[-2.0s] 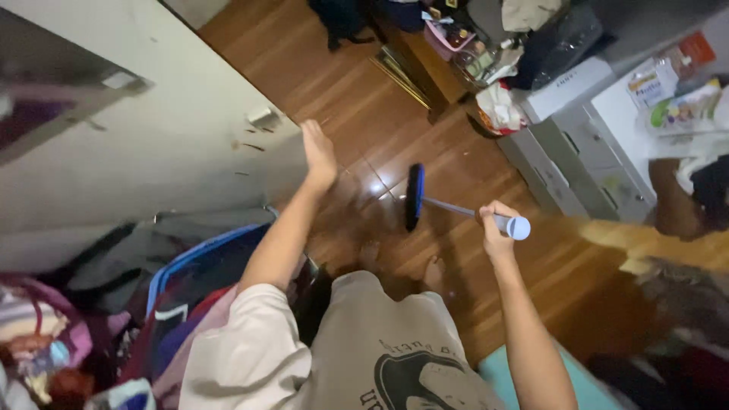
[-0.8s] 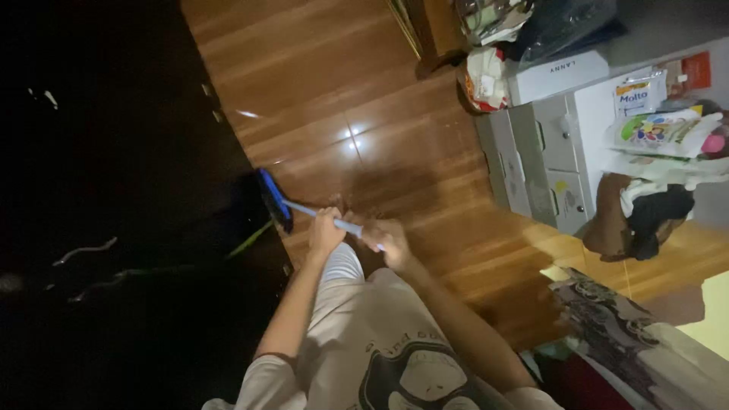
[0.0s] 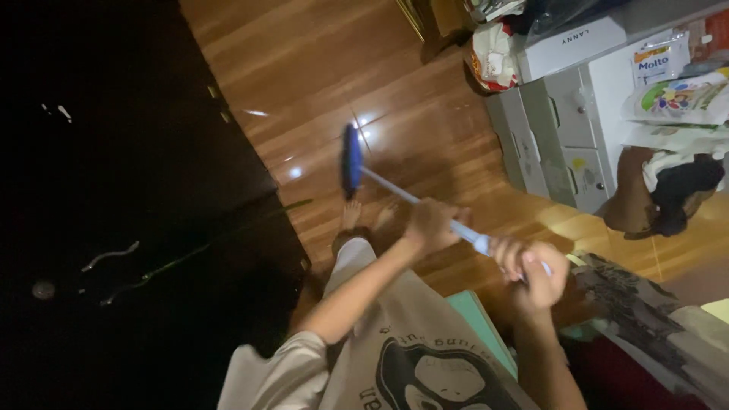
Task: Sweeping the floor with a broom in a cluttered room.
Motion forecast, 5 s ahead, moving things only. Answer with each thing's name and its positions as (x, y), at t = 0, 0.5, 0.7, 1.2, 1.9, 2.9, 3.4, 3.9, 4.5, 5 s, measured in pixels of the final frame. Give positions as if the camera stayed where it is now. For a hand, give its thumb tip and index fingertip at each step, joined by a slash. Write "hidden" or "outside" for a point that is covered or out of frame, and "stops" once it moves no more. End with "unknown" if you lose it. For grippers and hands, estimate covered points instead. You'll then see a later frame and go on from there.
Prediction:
blue broom with black bristles: (406, 196) (340, 157) (417, 175) (473, 182) (508, 200) (404, 251) (561, 338) (508, 287) (610, 307) (685, 337)
left hand: (467, 222)/(456, 224) (377, 180)/(366, 184) (442, 212)/(439, 212) (487, 241)/(476, 233) (506, 249)/(501, 244) (426, 270)/(419, 264) (568, 365)/(551, 362) (522, 309)/(501, 302) (607, 346)/(596, 340) (688, 387)/(676, 382)
right hand: (515, 252)/(512, 265) (380, 185)/(380, 189) (464, 211)/(457, 219) (562, 268)/(544, 280) (541, 263)/(528, 265) (446, 286)/(444, 292) outside (581, 361)/(569, 363) (672, 386)/(662, 392) outside

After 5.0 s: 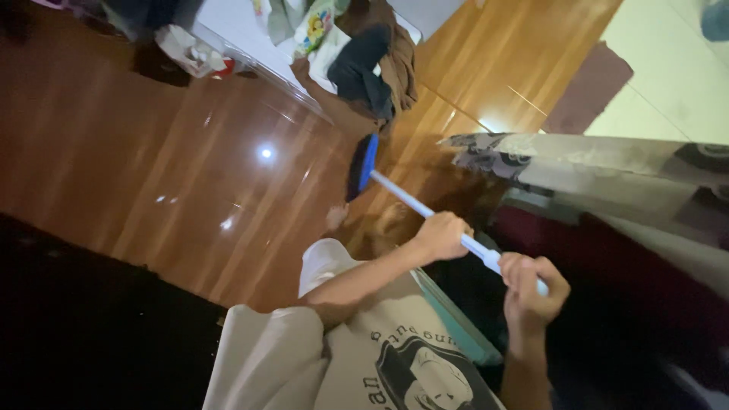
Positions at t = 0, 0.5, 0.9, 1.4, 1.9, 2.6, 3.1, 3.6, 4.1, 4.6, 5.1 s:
blue broom with black bristles: (415, 205) (363, 236) (452, 207) (587, 131) (485, 151) (594, 24) (614, 9) (615, 7) (586, 63) outside outside
gray and black patterned curtain: (609, 177) (609, 177) (609, 177) (609, 177) (609, 177) (609, 177) (652, 185) hidden hidden hidden hidden
left hand: (468, 239)/(461, 241) (402, 233)/(399, 230) (483, 204)/(480, 206) (624, 149)/(620, 149) (521, 142)/(519, 145) (638, 36)/(620, 47) (653, 12)/(632, 26) (653, 6)/(637, 24) (586, 66)/(579, 84) outside (674, 7)/(667, 7)
right hand: (524, 261)/(518, 286) (421, 231)/(426, 235) (519, 213)/(519, 216) (697, 152)/(700, 166) (580, 119)/(589, 133) outside (623, 157)/(627, 147) outside (658, 47)/(656, 58) outside outside

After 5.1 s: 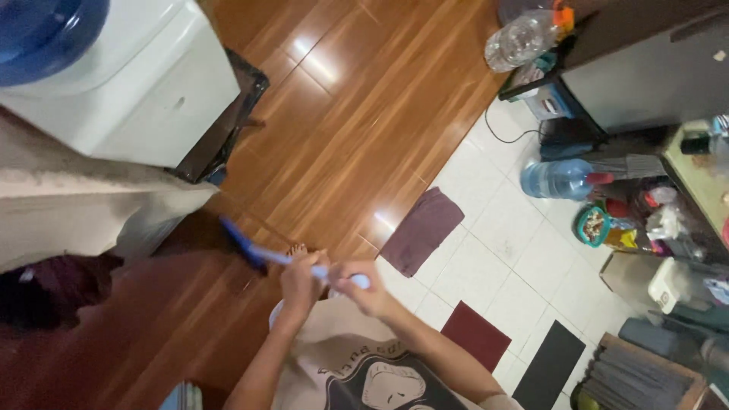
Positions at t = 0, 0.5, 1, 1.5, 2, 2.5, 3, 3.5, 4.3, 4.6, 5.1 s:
blue broom with black bristles: (282, 260) (267, 269) (326, 224) (349, 249) (424, 180) (481, 164) (420, 208) (464, 162) (445, 218) (458, 188) (504, 97)
left hand: (324, 261)/(323, 257) (297, 262)/(300, 260) (355, 223)/(345, 230) (370, 227)/(370, 237) (441, 179)/(439, 183) (496, 159)/(492, 166) (434, 200)/(432, 207) (485, 157)/(480, 168) (456, 201)/(455, 204) (472, 172)/(466, 173) (518, 86)/(513, 93)
right hand: (338, 282)/(340, 288) (296, 273)/(300, 276) (374, 240)/(379, 245) (386, 236)/(390, 236) (482, 178)/(488, 182) (567, 158)/(566, 163) (470, 201)/(473, 201) (526, 175)/(530, 177) (488, 188)/(490, 188) (508, 161)/(509, 164) (572, 82)/(578, 83)

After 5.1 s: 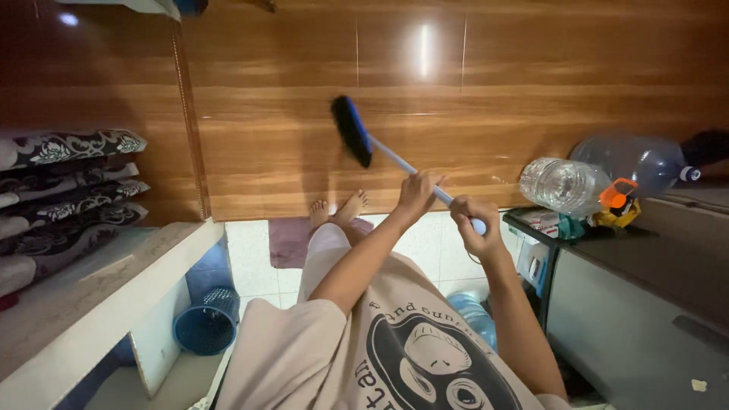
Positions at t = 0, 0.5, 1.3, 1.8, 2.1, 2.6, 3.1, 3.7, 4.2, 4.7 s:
blue broom with black bristles: (406, 167) (366, 155) (380, 103) (333, 72) (243, 83) (345, 86) (426, 62) (306, 56) (453, 37) outside
left hand: (446, 180)/(439, 184) (419, 180)/(406, 187) (413, 143)/(404, 146) (379, 124)/(367, 131) (291, 112)/(282, 121) (381, 126)/(377, 127) (440, 119)/(439, 117) (333, 84)/(324, 90) (475, 84)/(473, 86) (425, 32)/(407, 45)
right hand: (459, 216)/(464, 223) (453, 225)/(455, 231) (403, 152)/(402, 158) (379, 127)/(383, 147) (289, 116)/(289, 122) (385, 124)/(381, 132) (446, 114)/(441, 132) (343, 63)/(342, 70) (507, 73)/(499, 82) (471, 5)/(463, 36)

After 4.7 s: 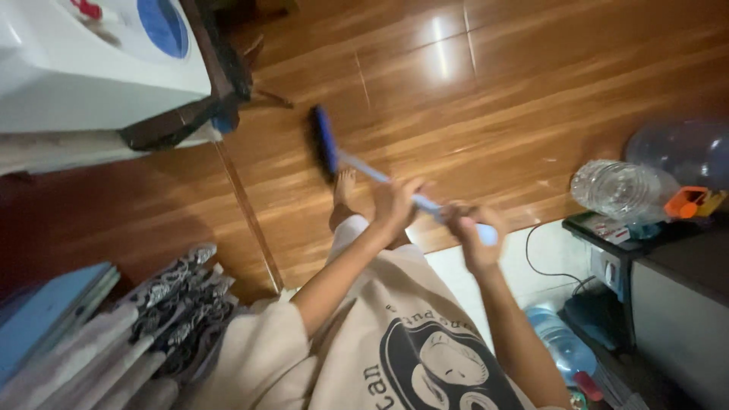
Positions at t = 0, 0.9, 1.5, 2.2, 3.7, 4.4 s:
blue broom with black bristles: (380, 178) (335, 159) (260, 153) (337, 166) (369, 133) (328, 76)
left hand: (432, 184)/(419, 192) (382, 179)/(379, 180) (312, 168)/(311, 168) (373, 201)/(385, 194) (409, 166)/(415, 162) (376, 124)/(369, 125)
right hand: (464, 217)/(464, 229) (387, 197)/(383, 211) (316, 184)/(317, 198) (375, 220)/(370, 236) (399, 181)/(397, 197) (391, 142)/(391, 154)

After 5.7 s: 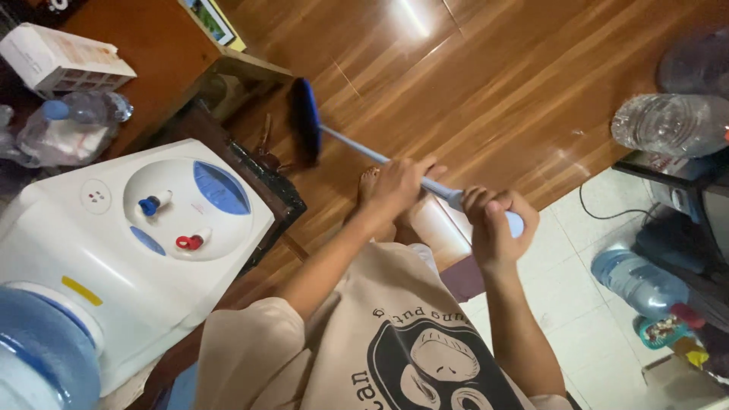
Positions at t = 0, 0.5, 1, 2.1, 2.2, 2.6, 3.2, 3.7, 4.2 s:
blue broom with black bristles: (376, 157) (318, 140) (301, 134) (369, 153) (389, 150) (439, 161) (381, 157) (453, 131) (347, 67)
left hand: (443, 169)/(430, 171) (381, 155)/(377, 157) (342, 154)/(344, 149) (415, 175)/(409, 179) (432, 173)/(425, 178) (488, 188)/(474, 191) (423, 181)/(414, 186) (498, 168)/(470, 174) (407, 94)/(390, 110)
right hand: (492, 206)/(491, 223) (430, 163)/(426, 168) (345, 194)/(353, 200) (404, 232)/(410, 237) (417, 229)/(426, 236) (494, 272)/(484, 269) (441, 221)/(441, 232) (509, 223)/(498, 227) (423, 117)/(424, 134)

